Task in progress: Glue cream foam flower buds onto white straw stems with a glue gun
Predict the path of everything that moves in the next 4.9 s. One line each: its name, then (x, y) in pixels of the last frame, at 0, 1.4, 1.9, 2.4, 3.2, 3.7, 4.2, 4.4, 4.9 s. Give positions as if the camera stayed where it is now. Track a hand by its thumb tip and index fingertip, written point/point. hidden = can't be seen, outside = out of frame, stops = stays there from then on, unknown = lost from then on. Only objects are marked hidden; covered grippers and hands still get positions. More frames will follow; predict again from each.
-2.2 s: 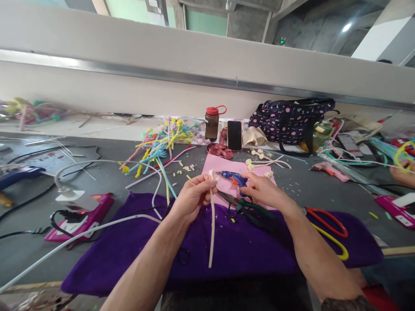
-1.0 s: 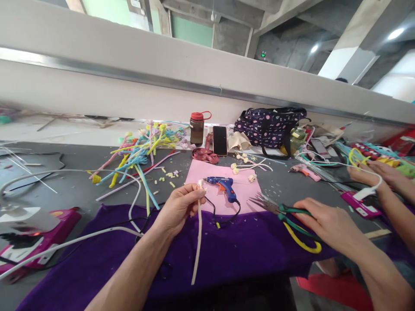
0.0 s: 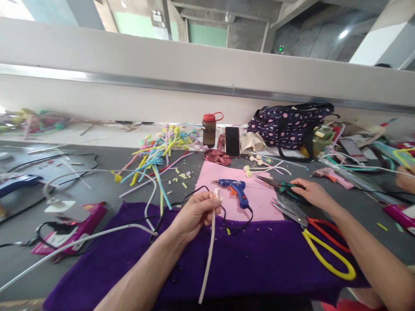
white stem with cream flower bud: (211, 246) (213, 258) (209, 266) (212, 265) (209, 254) stops
left hand: (222, 200)/(216, 206) (232, 211)/(227, 218) (232, 221)/(229, 225) (234, 220)/(230, 225) (230, 212)/(225, 217) (231, 213)/(227, 219) (230, 209)/(225, 215) (229, 210)/(225, 215) (227, 207)/(221, 213)
right hand: (293, 188)/(289, 186) (232, 213)/(230, 210) (232, 217)/(229, 214) (232, 215)/(232, 214) (232, 214)/(231, 212) (232, 214)/(233, 217) (232, 211)/(232, 213) (237, 207)/(236, 210) (248, 200)/(247, 203)

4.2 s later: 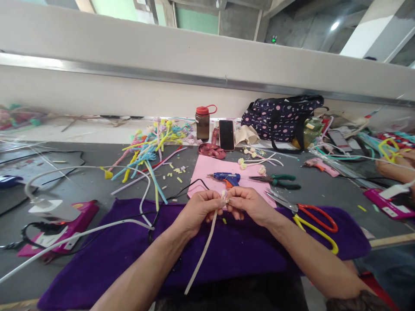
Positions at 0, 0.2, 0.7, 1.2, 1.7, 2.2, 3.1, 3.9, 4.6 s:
white stem with cream flower bud: (208, 242) (208, 242) (207, 242) (205, 239) (209, 242) (211, 242) (212, 241) (210, 237) (208, 231)
left hand: (226, 200)/(222, 206) (226, 200)/(221, 205) (223, 198)/(217, 204) (221, 197)/(216, 203) (226, 201)/(223, 206) (226, 199)/(222, 205) (226, 201)/(225, 206) (218, 193)/(216, 200) (209, 187)/(209, 194)
right hand: (228, 201)/(228, 204) (233, 198)/(232, 201) (244, 191)/(243, 194) (238, 193)/(237, 195) (228, 204)/(227, 205) (255, 189)/(254, 193) (257, 187)/(256, 189) (239, 184)/(243, 188) (248, 190)/(253, 179)

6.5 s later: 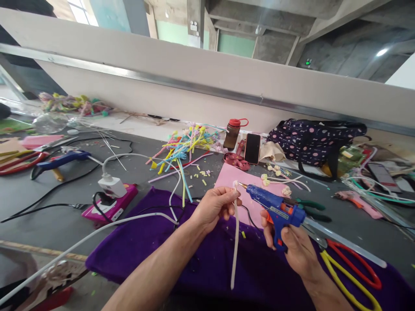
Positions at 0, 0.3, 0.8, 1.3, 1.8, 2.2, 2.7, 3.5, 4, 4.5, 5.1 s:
right hand: (284, 227)/(263, 217) (281, 226)/(262, 215) (281, 227)/(262, 217) (278, 227)/(261, 222) (285, 224)/(266, 217) (283, 225)/(264, 218) (279, 227)/(262, 220) (282, 228)/(265, 220) (280, 227)/(263, 221) (281, 228)/(263, 223) (278, 229)/(262, 227)

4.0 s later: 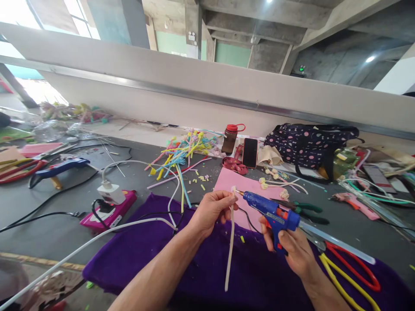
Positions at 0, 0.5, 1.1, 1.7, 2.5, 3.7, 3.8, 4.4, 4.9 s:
white stem with cream flower bud: (231, 238) (231, 239) (230, 237) (230, 239) (229, 239) (225, 244) (226, 245) (230, 249) (233, 256)
blue hot glue gun: (272, 213) (272, 213) (269, 213) (271, 213) (269, 214) (243, 217) (246, 215) (245, 221) (245, 221)
left hand: (237, 196)/(237, 204) (238, 197)/(236, 205) (236, 195)/(235, 202) (237, 196)/(236, 203) (236, 196)/(236, 203) (237, 198)/(235, 206) (238, 198)/(237, 207) (245, 204)/(240, 214) (249, 210)/(247, 221)
right hand: (278, 231)/(261, 224) (279, 231)/(261, 227) (276, 232)/(260, 231) (277, 232)/(261, 233) (275, 232)/(266, 244) (247, 233)/(245, 217) (255, 228)/(252, 214) (274, 211)/(273, 213) (261, 214)/(260, 217)

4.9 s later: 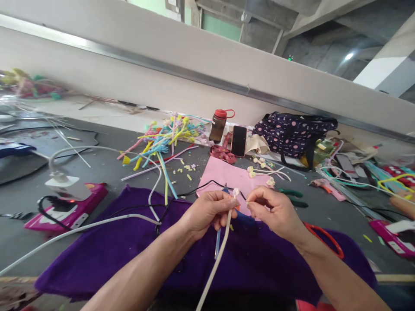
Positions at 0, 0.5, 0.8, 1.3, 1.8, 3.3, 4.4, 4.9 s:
white stem with cream flower bud: (222, 250) (222, 245) (223, 247) (207, 245) (193, 245) (192, 248) (213, 240) (214, 241)
left hand: (239, 201)/(237, 213) (235, 197)/(233, 207) (236, 200)/(232, 209) (235, 201)/(232, 212) (237, 210)/(238, 218) (236, 214)/(235, 221) (237, 205)/(232, 209) (240, 206)/(234, 210)
right hand: (251, 205)/(249, 207) (241, 201)/(239, 198) (239, 204)/(237, 200) (246, 205)/(245, 208) (250, 202)/(249, 206) (245, 207)/(241, 211) (242, 204)/(241, 202) (243, 203)/(242, 203)

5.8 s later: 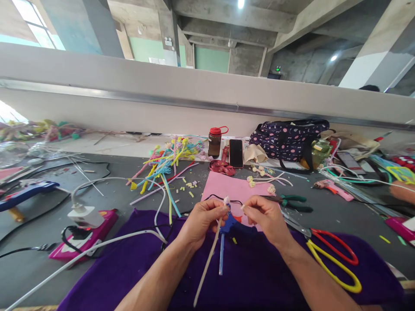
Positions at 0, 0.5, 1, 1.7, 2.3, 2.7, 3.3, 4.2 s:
white stem with cream flower bud: (211, 251) (212, 250) (212, 248) (215, 249) (217, 245) (216, 246) (215, 246) (212, 260)
left hand: (229, 207)/(225, 214) (229, 207)/(225, 213) (229, 208)/(225, 213) (233, 210)/(228, 215) (233, 211)/(229, 215) (232, 210)/(229, 213) (232, 209)/(228, 213) (235, 220)/(234, 225)
right hand: (245, 208)/(246, 214) (256, 204)/(258, 212) (258, 201)/(256, 202) (257, 196)/(258, 201) (257, 198)/(262, 202) (257, 199)/(255, 194) (259, 192)/(257, 194) (251, 202)/(252, 191)

